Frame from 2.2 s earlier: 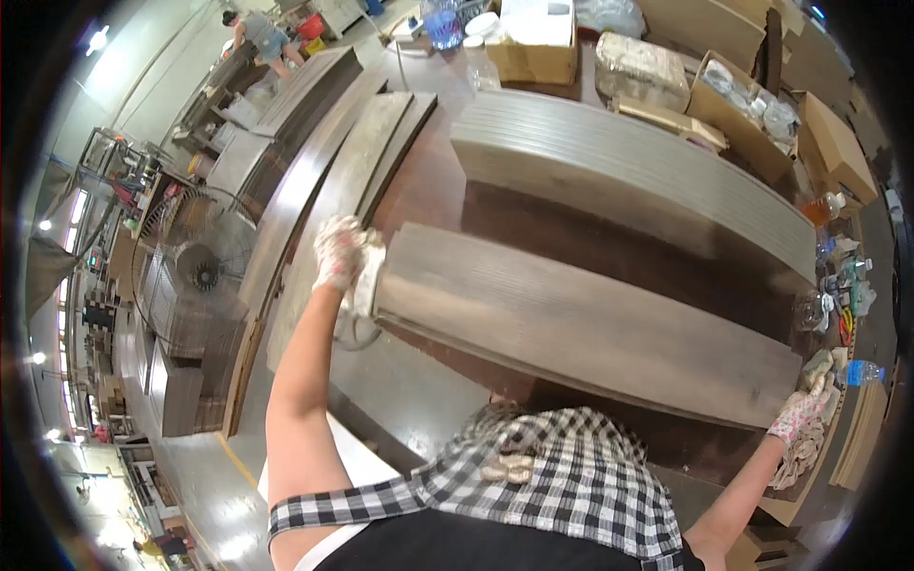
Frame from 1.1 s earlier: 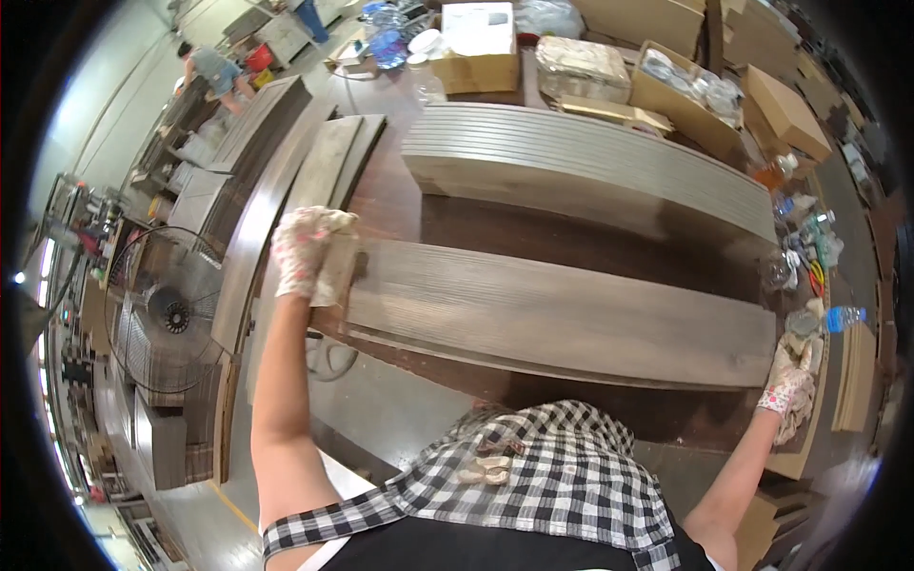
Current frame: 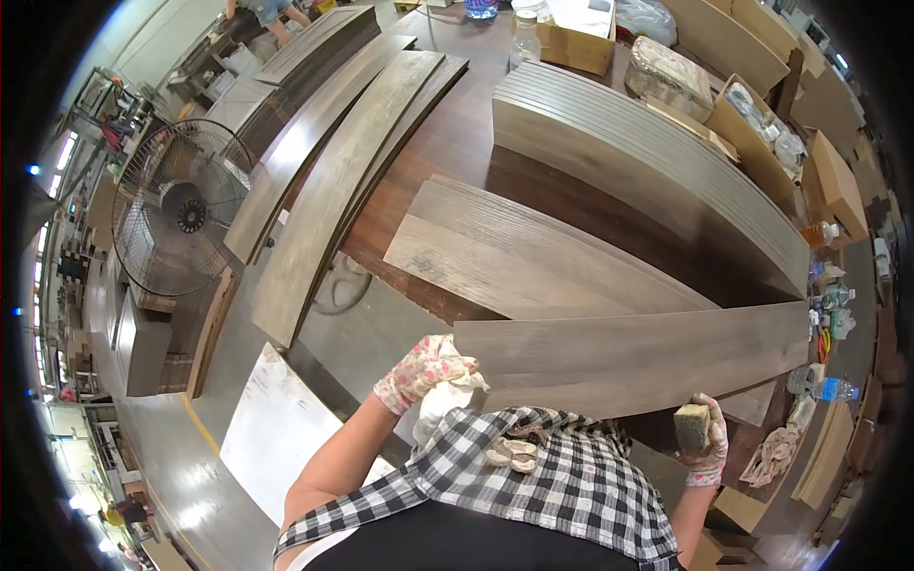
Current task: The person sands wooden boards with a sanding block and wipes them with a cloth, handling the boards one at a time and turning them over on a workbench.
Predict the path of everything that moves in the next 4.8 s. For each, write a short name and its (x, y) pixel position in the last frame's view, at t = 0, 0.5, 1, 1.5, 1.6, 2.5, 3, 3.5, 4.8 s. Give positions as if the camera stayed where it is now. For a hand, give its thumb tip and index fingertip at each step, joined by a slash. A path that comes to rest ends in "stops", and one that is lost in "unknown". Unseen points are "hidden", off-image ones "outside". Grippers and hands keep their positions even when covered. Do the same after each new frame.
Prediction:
stained white cloth: (448, 397) (375, 371) (319, 422) (294, 404) (286, 391) (443, 269) (415, 262) (441, 257) (534, 307)
sanding sponge block: (693, 427) (678, 404) (475, 276) (352, 208) (359, 215) (684, 308) (790, 372) (799, 366) (788, 390)
grey-brown wooden board: (643, 363) (586, 330) (444, 230) (337, 200) (337, 204) (370, 150) stops
grey-brown wooden board: (557, 278) (557, 278) (557, 278) (557, 278) (557, 278) (557, 278) (659, 350) (665, 350) (626, 339)
left hand: (466, 366)/(466, 368) (386, 337)/(391, 326) (288, 391)/(290, 382) (256, 374)/(266, 367) (253, 360)/(264, 353) (452, 230)/(457, 194) (419, 204)/(418, 175) (450, 204)/(449, 178) (544, 269)/(561, 251)
right hand: (717, 426)/(703, 394) (700, 412)/(694, 351) (501, 271)/(474, 240) (358, 191)/(348, 198) (365, 189)/(354, 193) (708, 317)/(695, 284) (796, 384)/(804, 372) (803, 377)/(814, 371) (792, 402)/(798, 396)

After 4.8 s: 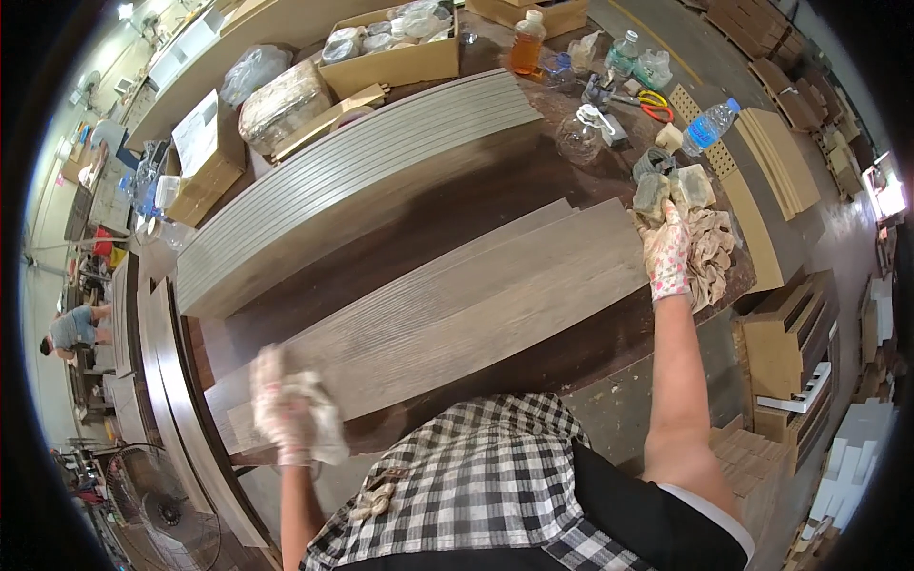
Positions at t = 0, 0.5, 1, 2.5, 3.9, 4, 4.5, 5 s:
stained white cloth: (316, 411) (223, 434) (254, 476) (323, 400) (534, 253) (525, 255) (261, 407) (268, 475)
sanding sponge block: (651, 196) (695, 131) (673, 190) (261, 348) (623, 202) (630, 201) (645, 196) (566, 220)
grey-brown wooden board: (460, 317) (400, 310) (404, 330) (404, 330) (404, 330) (404, 330) (404, 330) (373, 351)
left hand: (297, 382)/(293, 359) (173, 417)/(172, 403) (205, 456)/(201, 453) (383, 398)/(378, 386) (577, 247)/(587, 202) (564, 247)/(573, 202) (256, 370)/(249, 343) (224, 436)/(221, 431)
right hand: (666, 201)/(671, 185) (706, 150)/(688, 134) (684, 192)/(667, 176) (267, 355)/(251, 333) (639, 205)/(644, 192) (643, 205)/(648, 191) (650, 189)/(660, 177) (593, 234)/(587, 203)

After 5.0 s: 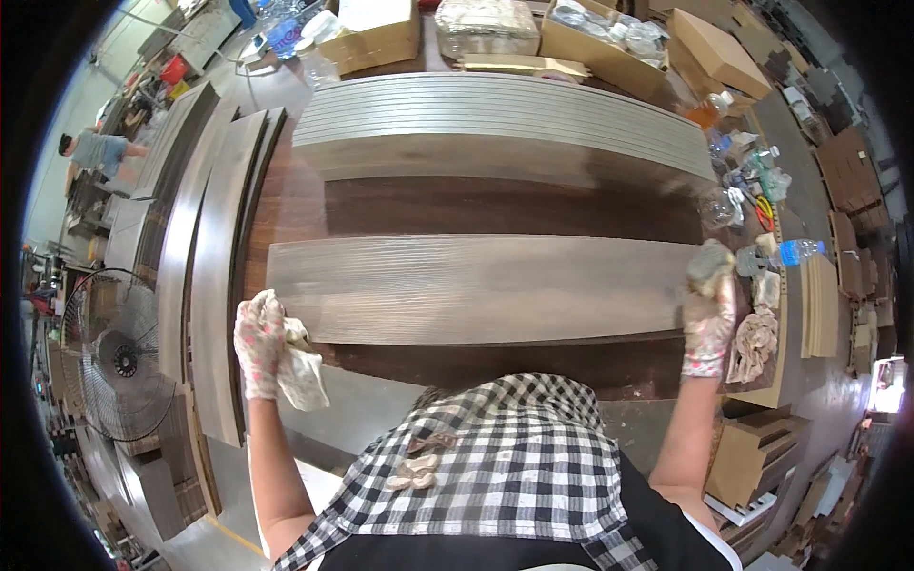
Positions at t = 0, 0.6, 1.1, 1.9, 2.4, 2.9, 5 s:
stained white cloth: (297, 365) (340, 423) (325, 458) (262, 486) (387, 314) (284, 321) (408, 343)
sanding sponge block: (708, 266) (603, 367) (517, 353) (371, 206) (623, 241) (730, 254) (337, 247)
grey-brown wooden board: (493, 288) (520, 302) (450, 273) (224, 263) stops
grey-brown wooden board: hidden (507, 274) (507, 274) (507, 274) (507, 274) (538, 284) (514, 299)
left hand: (268, 301)/(264, 294) (330, 383)/(331, 366) (296, 428)/(297, 408) (233, 474)/(229, 467) (389, 287)/(390, 252) (267, 265)/(261, 252) (484, 352)/(484, 340)
right hand: (725, 285)/(725, 262) (628, 366)/(593, 339) (536, 359)/(497, 316) (372, 194)/(350, 199) (649, 246)/(633, 224) (739, 258)/(737, 249) (342, 259)/(340, 228)

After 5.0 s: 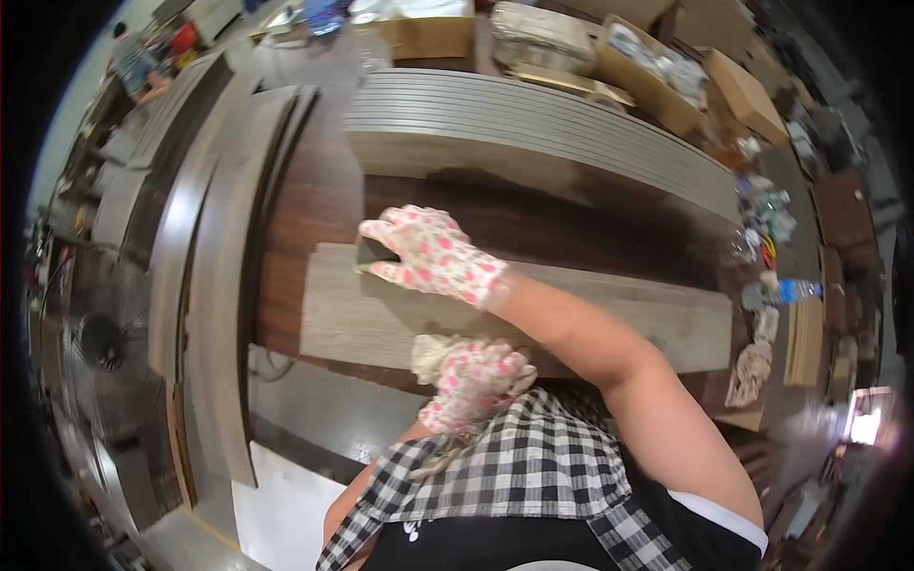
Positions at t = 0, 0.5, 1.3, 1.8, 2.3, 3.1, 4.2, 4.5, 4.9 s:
stained white cloth: (440, 360) (478, 367) (619, 342) (620, 314) (290, 304) (341, 379) (331, 506) (277, 508) (352, 387)
sanding sponge block: (376, 251) (692, 283) (736, 316) (739, 321) (752, 313) (630, 407) (276, 334) (269, 295) (549, 248)
grey-brown wooden board: (536, 321) (536, 321) (536, 321) (536, 321) (527, 299) (527, 311) (247, 296) (223, 273) (223, 273)
left hand: (520, 374)/(520, 361) (500, 361)/(499, 349) (630, 354)/(649, 313) (644, 322)/(670, 284) (278, 260)/(269, 243) (335, 355)/(317, 344) (287, 498)/(279, 491) (250, 494)/(245, 489) (345, 358)/(319, 322)
right hand: (382, 266)/(380, 230) (693, 295)/(703, 271) (742, 327)/(746, 316) (747, 330)/(752, 320) (750, 322)/(760, 310) (652, 409)/(624, 384) (270, 321)/(264, 321) (263, 285)/(264, 274) (567, 247)/(561, 224)

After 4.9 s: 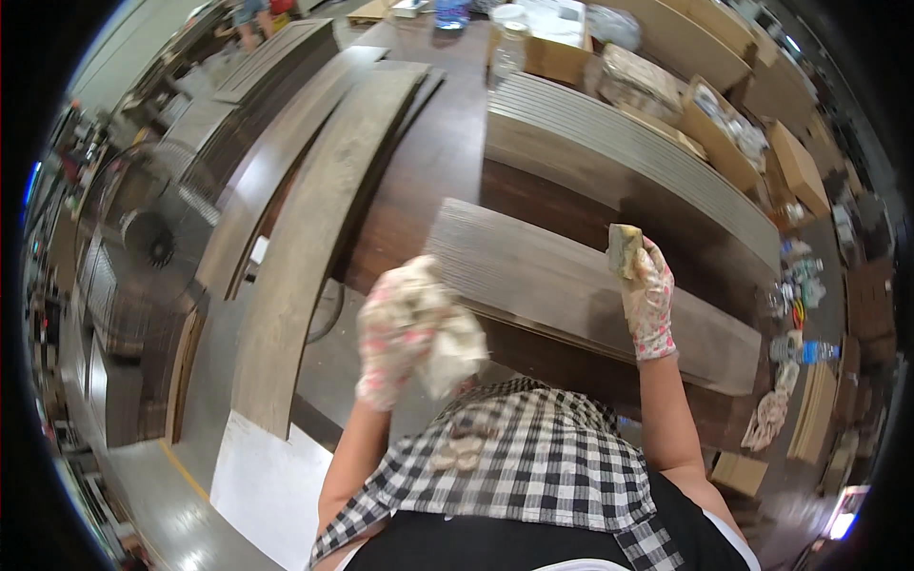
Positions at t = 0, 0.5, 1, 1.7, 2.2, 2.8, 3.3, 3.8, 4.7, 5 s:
stained white cloth: (443, 331) (351, 311) (369, 369) (488, 319) (666, 346) (608, 345) (440, 272) (571, 310) (556, 318) (560, 270)
sanding sponge block: (624, 251) (700, 338) (455, 305) (684, 370) (751, 415) (763, 368) (757, 334) stops
left hand: (443, 302)/(428, 262) (320, 264)/(317, 251) (344, 344)/(340, 331) (480, 284)/(481, 264) (682, 384)/(705, 360) (624, 371)/(650, 346) (446, 262)/(433, 230) (613, 346)/(629, 303) (599, 375)/(629, 357) (550, 248)/(552, 204)
right hand: (641, 251)/(636, 234) (704, 345)/(714, 326) (462, 323)/(457, 291) (678, 385)/(698, 363) (754, 418)/(765, 417) (768, 375)/(774, 367) (759, 336)/(767, 334) (758, 339)/(766, 336) (761, 336)/(768, 333) (764, 334)/(771, 332)

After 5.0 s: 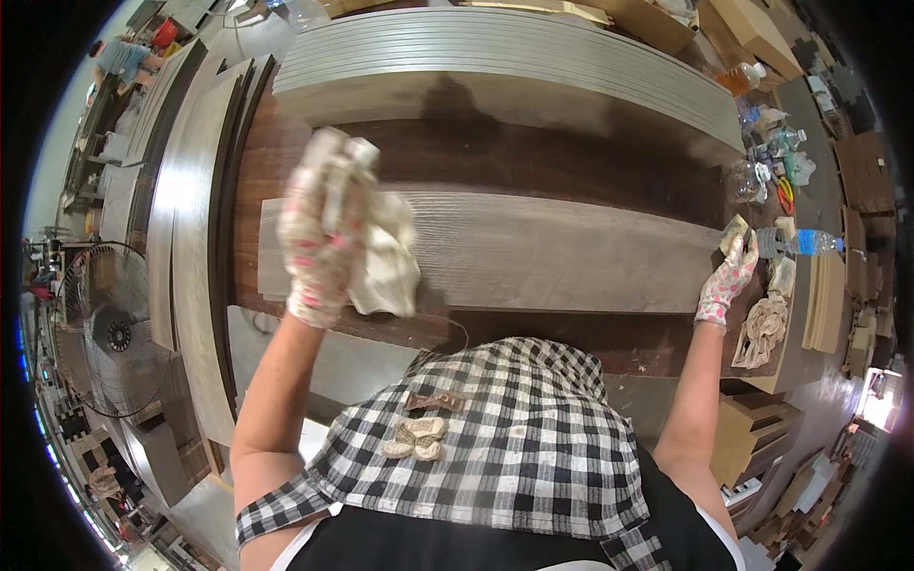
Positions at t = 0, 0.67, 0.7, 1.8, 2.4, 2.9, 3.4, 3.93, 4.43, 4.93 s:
stained white cloth: (377, 240) (366, 208) (373, 205) outside (298, 17) outside (426, 179) (454, 245) (447, 256) (506, 291)
sanding sponge block: (734, 236) (727, 238) (726, 238) (724, 256) (719, 252) (720, 258) (725, 236) (724, 235) (720, 231) (718, 224)
clear plastic bottle with white cap: (304, 14) (304, 14) (304, 14) (309, 22) outside (388, 10) outside outside hidden hidden
left hand: (359, 218)/(337, 171) (373, 212)/(369, 191) (380, 210)/(377, 188) outside (271, 3)/outside outside (405, 213)/(417, 157) (485, 280)/(501, 226) (477, 300)/(488, 251) (510, 321)/(546, 291)
right hand: (738, 233)/(748, 228) (730, 236)/(742, 233) (729, 236)/(741, 231) (728, 258)/(742, 252) (722, 254)/(739, 247) (726, 262)/(741, 256) (729, 236)/(741, 231) (727, 236)/(738, 225) (723, 232)/(736, 221) (723, 226)/(734, 215)

